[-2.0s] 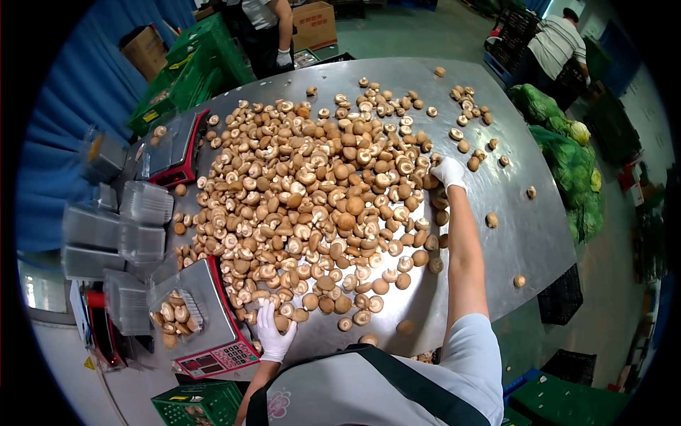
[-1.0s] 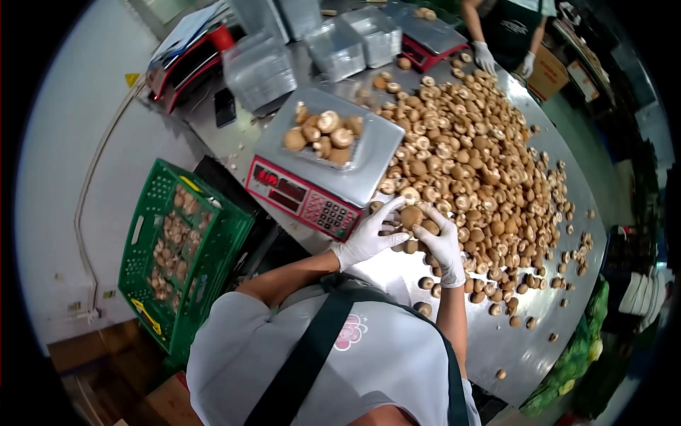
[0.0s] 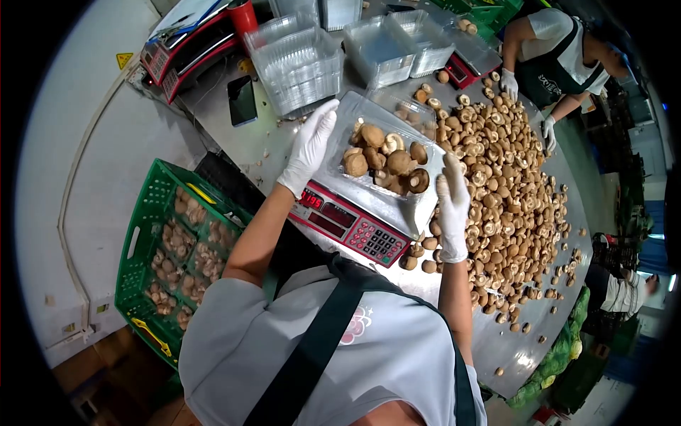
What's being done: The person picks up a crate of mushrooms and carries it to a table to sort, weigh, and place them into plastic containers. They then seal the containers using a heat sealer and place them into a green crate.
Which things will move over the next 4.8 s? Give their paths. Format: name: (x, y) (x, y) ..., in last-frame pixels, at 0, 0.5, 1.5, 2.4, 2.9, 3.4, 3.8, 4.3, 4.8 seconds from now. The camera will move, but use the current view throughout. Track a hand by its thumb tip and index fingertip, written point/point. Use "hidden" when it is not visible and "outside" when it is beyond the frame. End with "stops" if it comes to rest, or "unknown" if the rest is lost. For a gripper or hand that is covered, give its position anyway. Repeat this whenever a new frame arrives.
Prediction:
clear plastic clamshell container of mushrooms: (385, 160) (385, 160) (385, 160) (394, 155) (387, 152) (371, 171) (253, 231) (178, 209) (181, 206)
left hand: (331, 114)/(336, 103) (346, 115)/(342, 98) (386, 164)/(396, 138) (354, 85)/(382, 109) (353, 168)/(345, 158) (326, 188)/(328, 179) (223, 243)/(237, 221) (185, 224)/(165, 229) (198, 196)/(195, 198)
right hand: (437, 177)/(448, 155) (429, 192)/(447, 173) (430, 192)/(440, 174) (414, 186)/(430, 163) (431, 187)/(428, 179) (416, 210)/(415, 201) (304, 289)/(302, 279) (343, 279)/(343, 269) (397, 301)/(395, 294)

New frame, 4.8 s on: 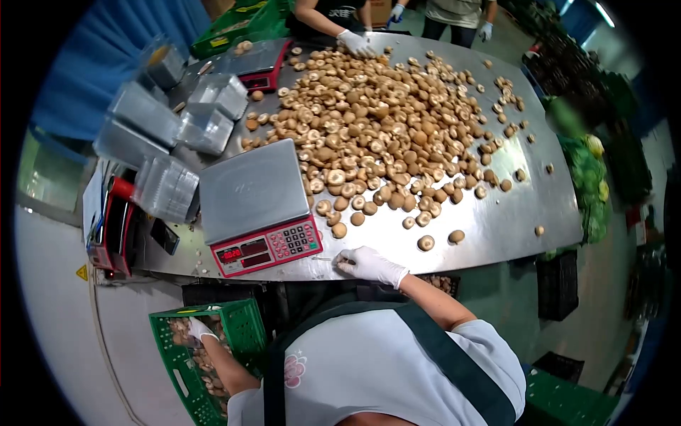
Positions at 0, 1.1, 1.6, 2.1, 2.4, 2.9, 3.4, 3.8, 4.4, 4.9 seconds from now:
heap of brown mushrooms: (383, 128) (383, 128) (383, 128) (377, 107) (376, 98) (387, 106) (385, 107) (389, 108) (396, 94) (407, 86)
left hand: (190, 316)/(191, 320) (382, 217)/(352, 186) (381, 210)/(365, 180) (375, 141)/(376, 121) (370, 111)/(372, 92) (367, 123)/(366, 111) (359, 207)/(348, 186) (366, 205)/(334, 180) (394, 152)/(380, 120) (397, 100)/(379, 74)
right hand: (341, 266)/(340, 262) (417, 229)/(443, 206) (404, 215)/(420, 187) (394, 140)/(397, 121) (387, 108)/(390, 91) (408, 214)/(399, 200) (404, 123)/(409, 109) (453, 228)/(477, 212) (413, 132)/(435, 124) (429, 83)/(441, 81)

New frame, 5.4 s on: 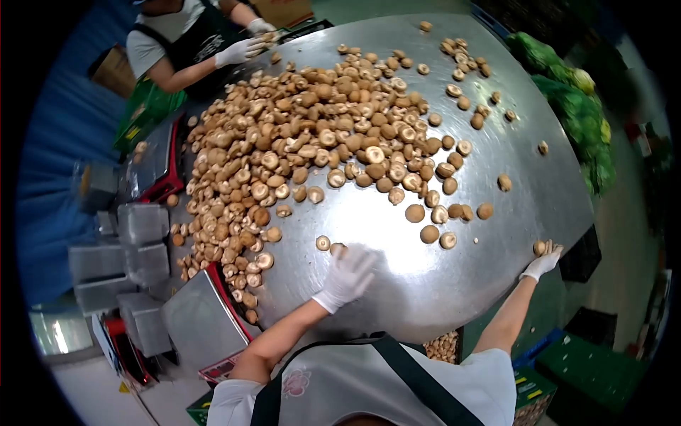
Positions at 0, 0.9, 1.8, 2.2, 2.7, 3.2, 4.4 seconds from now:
red digital scale with steel platform: (208, 325) (208, 325) (208, 325) (208, 325) (190, 331) (176, 327) (202, 337)
heap of brown mushrooms: (303, 138) (257, 154) (222, 232) (200, 273) (200, 273) (216, 230) (260, 168)
left hand: (366, 271)/(367, 251) (306, 191)/(300, 168) (282, 351)/(287, 341) (241, 378)/(259, 359) (193, 375)/(200, 362) (169, 366)/(177, 355) (216, 387)/(222, 371)
right hand: (559, 242)/(558, 237) (395, 90)/(383, 87) (312, 238)/(311, 220) (296, 365)/(283, 363) (274, 377)/(262, 375) (236, 293)/(225, 284) (206, 253)/(192, 243)

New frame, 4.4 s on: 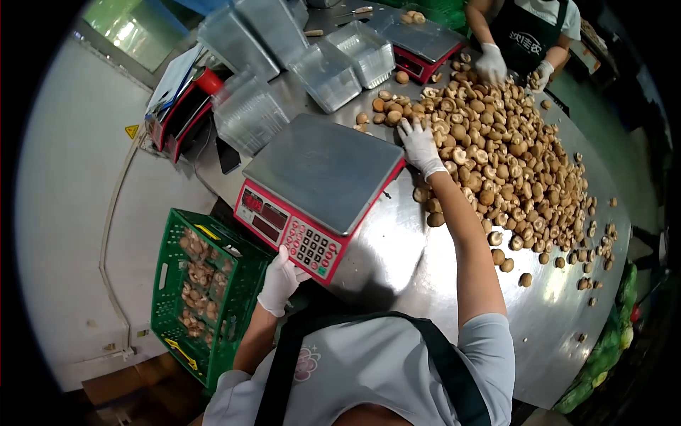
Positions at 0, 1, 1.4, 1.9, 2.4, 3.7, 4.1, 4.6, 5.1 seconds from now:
clear plastic clamshell container of mushrooms: (196, 245) (196, 245) (196, 245) (195, 241) (174, 250) (490, 314) (475, 296) (498, 232) hidden
green crate with yellow handles: (204, 290) (204, 290) (204, 290) (203, 293) (182, 294) (336, 265) (365, 272) (367, 248) (551, 67)
red digital scale with steel platform: (317, 192) (299, 259) stops
heap of brown mushrooms: (500, 160) (482, 162) (456, 208) stops
left hand: (281, 245)/(301, 238) (259, 292)/(268, 284) (184, 344)/(181, 344) (173, 344)/(176, 342) (135, 346)/(142, 342) (120, 139)/(136, 165) (127, 122)/(145, 143) (118, 135)/(133, 110) (209, 298)/(206, 291)
right hand: (402, 146)/(400, 126) (410, 199)/(413, 184) (295, 255)/(293, 239) (205, 249)/(208, 228) (176, 252)/(189, 256) (559, 381)/(555, 365) (538, 382)/(535, 365) (516, 384)/(516, 367) (448, 373)/(452, 368)

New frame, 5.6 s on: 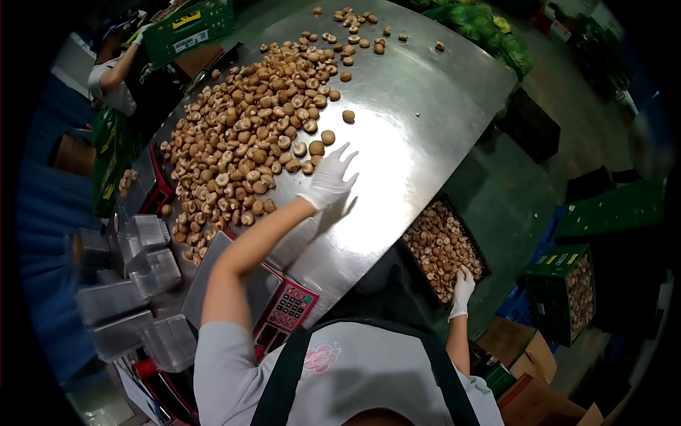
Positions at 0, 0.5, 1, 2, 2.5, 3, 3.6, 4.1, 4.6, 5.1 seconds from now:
black crate of loose mushrooms: (442, 251) (442, 251) (442, 251) (442, 251) (442, 251) (442, 262) (484, 249) (544, 242) (564, 195) (585, 151)
left hand: (356, 174)/(355, 151) (397, 208)/(393, 187) (395, 206)/(396, 187) (458, 232)/(461, 216) (432, 225)/(426, 214) (424, 217)/(420, 218) (455, 203)/(453, 209) (516, 194)/(511, 203) (545, 142)/(538, 145) (566, 112)/(560, 116)
right hand: (459, 270)/(462, 264) (461, 314)/(457, 315) (476, 337)/(472, 336) (488, 325)/(484, 326) (481, 300)/(480, 303) (472, 295)/(469, 297) (525, 278)/(523, 281) (586, 272)/(584, 274) (595, 253)/(594, 254) (618, 185)/(617, 186)

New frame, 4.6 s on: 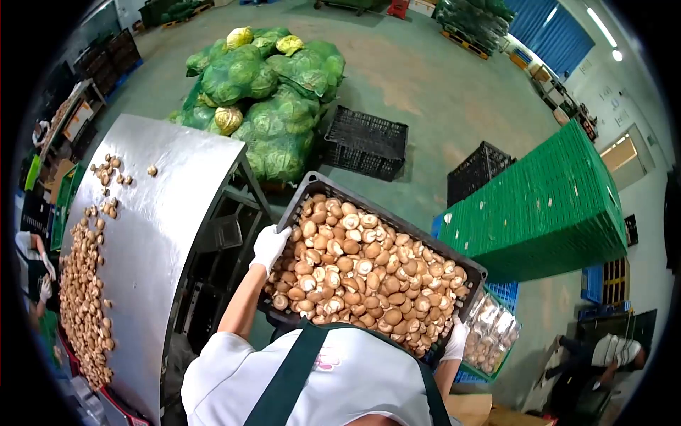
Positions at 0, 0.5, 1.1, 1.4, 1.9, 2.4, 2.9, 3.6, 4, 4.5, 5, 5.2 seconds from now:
black crate of loose mushrooms: (367, 273) (411, 171) (429, 100) (429, 84) (426, 55) (389, 26) (351, 14) (296, 11) (263, 13) (230, 24) (214, 38) (208, 41)
left hand: (287, 233)/(283, 238) (347, 139)/(340, 149) (384, 80)/(379, 87) (393, 69)/(389, 75) (396, 43)/(393, 49) (363, 20)/(361, 25) (333, 12)/(333, 16) (280, 12)/(282, 15) (247, 18)/(250, 20) (216, 30)/(218, 31) (199, 46)/(201, 47) (193, 50)/(195, 50)
right hand: (451, 321)/(451, 319) (488, 194)/(487, 196) (484, 114)/(482, 115) (476, 92)/(475, 93) (461, 56)/(457, 57) (421, 21)/(418, 23) (374, 7)/(375, 7) (316, 1)/(316, 1) (278, 2)/(278, 3) (242, 13)/(243, 13) (225, 26)/(226, 26) (217, 30)/(218, 30)

